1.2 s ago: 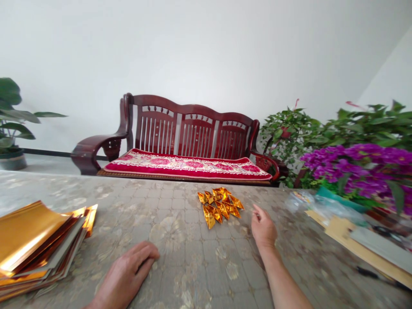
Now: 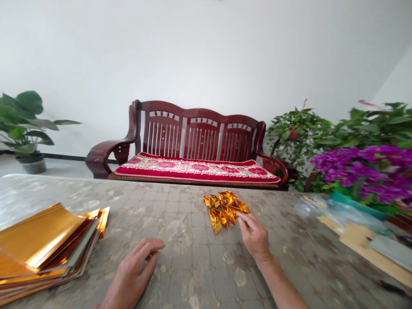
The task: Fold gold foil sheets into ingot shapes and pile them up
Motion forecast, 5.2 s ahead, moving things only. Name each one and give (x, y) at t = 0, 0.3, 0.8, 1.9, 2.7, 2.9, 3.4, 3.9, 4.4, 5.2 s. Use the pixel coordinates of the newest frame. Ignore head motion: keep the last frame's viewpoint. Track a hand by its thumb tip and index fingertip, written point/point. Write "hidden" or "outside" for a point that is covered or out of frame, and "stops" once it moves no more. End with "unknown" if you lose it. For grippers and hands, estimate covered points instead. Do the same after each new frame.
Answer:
gold foil sheet with white back: (40, 234) (40, 234) (40, 234) (44, 225) (103, 209) (153, 231) (178, 247) (175, 248) (175, 249) (178, 245)
left hand: (157, 253)/(163, 249) (147, 249)/(153, 245) (65, 213)/(73, 205) (74, 234)/(67, 240) (105, 235)/(105, 238) (150, 261)/(147, 271) (169, 279)/(166, 287) (160, 272)/(164, 277) (160, 272)/(162, 279) (160, 265)/(157, 277)
right hand: (240, 220)/(235, 214) (209, 246)/(202, 247) (199, 258)/(194, 259) (202, 252)/(198, 259) (202, 251)/(198, 257) (201, 251)/(197, 253) (182, 276)/(181, 274) (197, 255)/(187, 259) (192, 261)/(187, 261) (190, 258)/(190, 262)

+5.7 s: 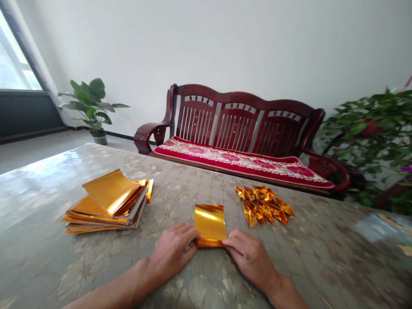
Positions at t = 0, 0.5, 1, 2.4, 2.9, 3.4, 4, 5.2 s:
gold foil sheet with white back: (210, 226) (208, 239) (205, 242) (210, 230) stops
left hand: (194, 241)/(197, 244) (191, 230)/(196, 219) (184, 220)/(185, 222) (201, 246)/(198, 252) (197, 242)/(194, 250) (196, 241)/(191, 248) stops
right hand: (228, 243)/(221, 245) (234, 246)/(220, 247) (235, 245)/(218, 244) (223, 251)/(220, 250) (224, 244)/(224, 252) (225, 247)/(227, 252) (226, 247)/(227, 252) (227, 247)/(231, 253)

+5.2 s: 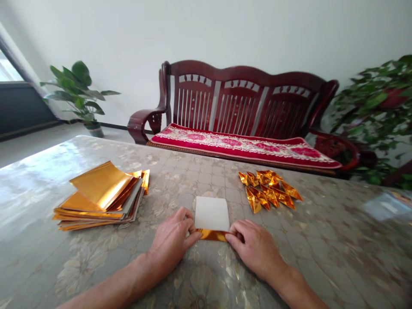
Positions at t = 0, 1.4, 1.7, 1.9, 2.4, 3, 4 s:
left hand: (198, 231)/(192, 239) (198, 230)/(191, 236) (196, 230)/(191, 232) (196, 229)/(195, 226) (206, 245)/(212, 239) (202, 248)/(212, 237) (194, 228)/(194, 228)
right hand: (230, 234)/(235, 240) (227, 231)/(234, 238) (228, 231)/(234, 238) (228, 231)/(234, 238) (229, 231)/(235, 239) (234, 230)/(236, 237) (227, 239)/(217, 237)

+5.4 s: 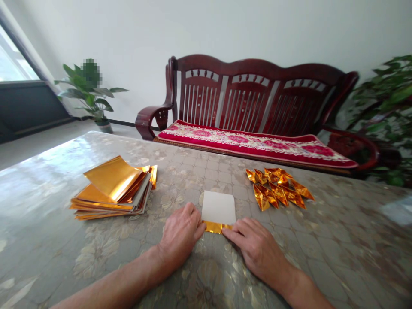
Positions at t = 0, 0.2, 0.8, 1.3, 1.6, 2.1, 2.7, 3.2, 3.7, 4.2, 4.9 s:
gold foil sheet with white back: (218, 212) (218, 212) (218, 211) (218, 211) (218, 212) (219, 212) (218, 212) (219, 212) (219, 212) (217, 208) (225, 218)
left hand: (201, 221)/(197, 226) (200, 221)/(201, 220) (213, 253)/(219, 245) (212, 247)/(217, 240) (207, 245)/(210, 240) (217, 256)/(221, 232) (206, 243)/(205, 236) (199, 230)/(199, 226) (202, 224)/(201, 224) (199, 210)/(201, 198) (218, 237)/(223, 236)
right hand: (234, 237)/(222, 233) (233, 238)/(223, 234) (234, 238)/(222, 233) (237, 236)/(225, 233) (244, 236)/(231, 236) (243, 235)/(236, 240) (238, 239)/(228, 238) (244, 237)/(234, 240) (242, 237)/(232, 239) (233, 233)/(225, 228) (233, 235)/(225, 231)

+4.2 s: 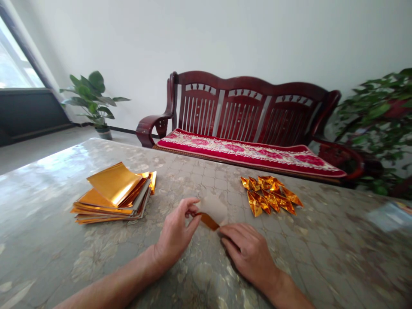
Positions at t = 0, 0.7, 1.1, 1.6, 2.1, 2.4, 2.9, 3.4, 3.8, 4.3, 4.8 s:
gold foil sheet with white back: (212, 213) (220, 222) (216, 212) (219, 217) (213, 217) stops
left hand: (196, 214)/(198, 203) (213, 240)/(218, 239) (207, 228)/(202, 232) (207, 229)/(204, 233) (206, 228)/(199, 235) (205, 225)/(196, 232) (203, 222)/(195, 231) stops
right hand: (227, 237)/(220, 232) (226, 238)/(220, 234) (232, 233)/(225, 220) (228, 233)/(224, 232) (228, 232)/(225, 233) (227, 228)/(228, 235) (226, 224)/(232, 231) stops

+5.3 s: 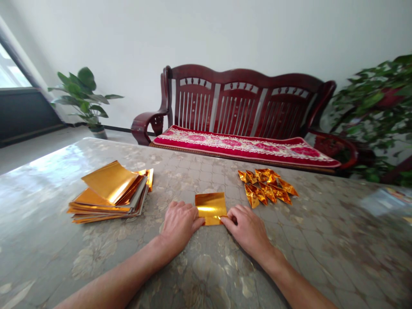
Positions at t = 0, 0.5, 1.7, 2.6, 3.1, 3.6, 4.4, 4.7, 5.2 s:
gold foil sheet with white back: (210, 209) (211, 207) (210, 210) (209, 217) (210, 221) (217, 235) (216, 216) (212, 214) (211, 214)
left hand: (203, 218)/(194, 223) (210, 231)/(215, 227) (192, 237)/(195, 237) (209, 236)/(210, 241) (213, 243)/(216, 247) (215, 226)/(221, 217) (207, 224)/(207, 228) (204, 227)/(201, 232) (207, 225)/(204, 231)
right hand: (224, 216)/(231, 223) (224, 217)/(223, 215) (237, 227)/(228, 230) (226, 216)/(226, 211) (229, 220)/(227, 207) (229, 224)/(222, 210) (229, 221)/(224, 221) (227, 229)/(224, 230) (225, 226)/(224, 228)

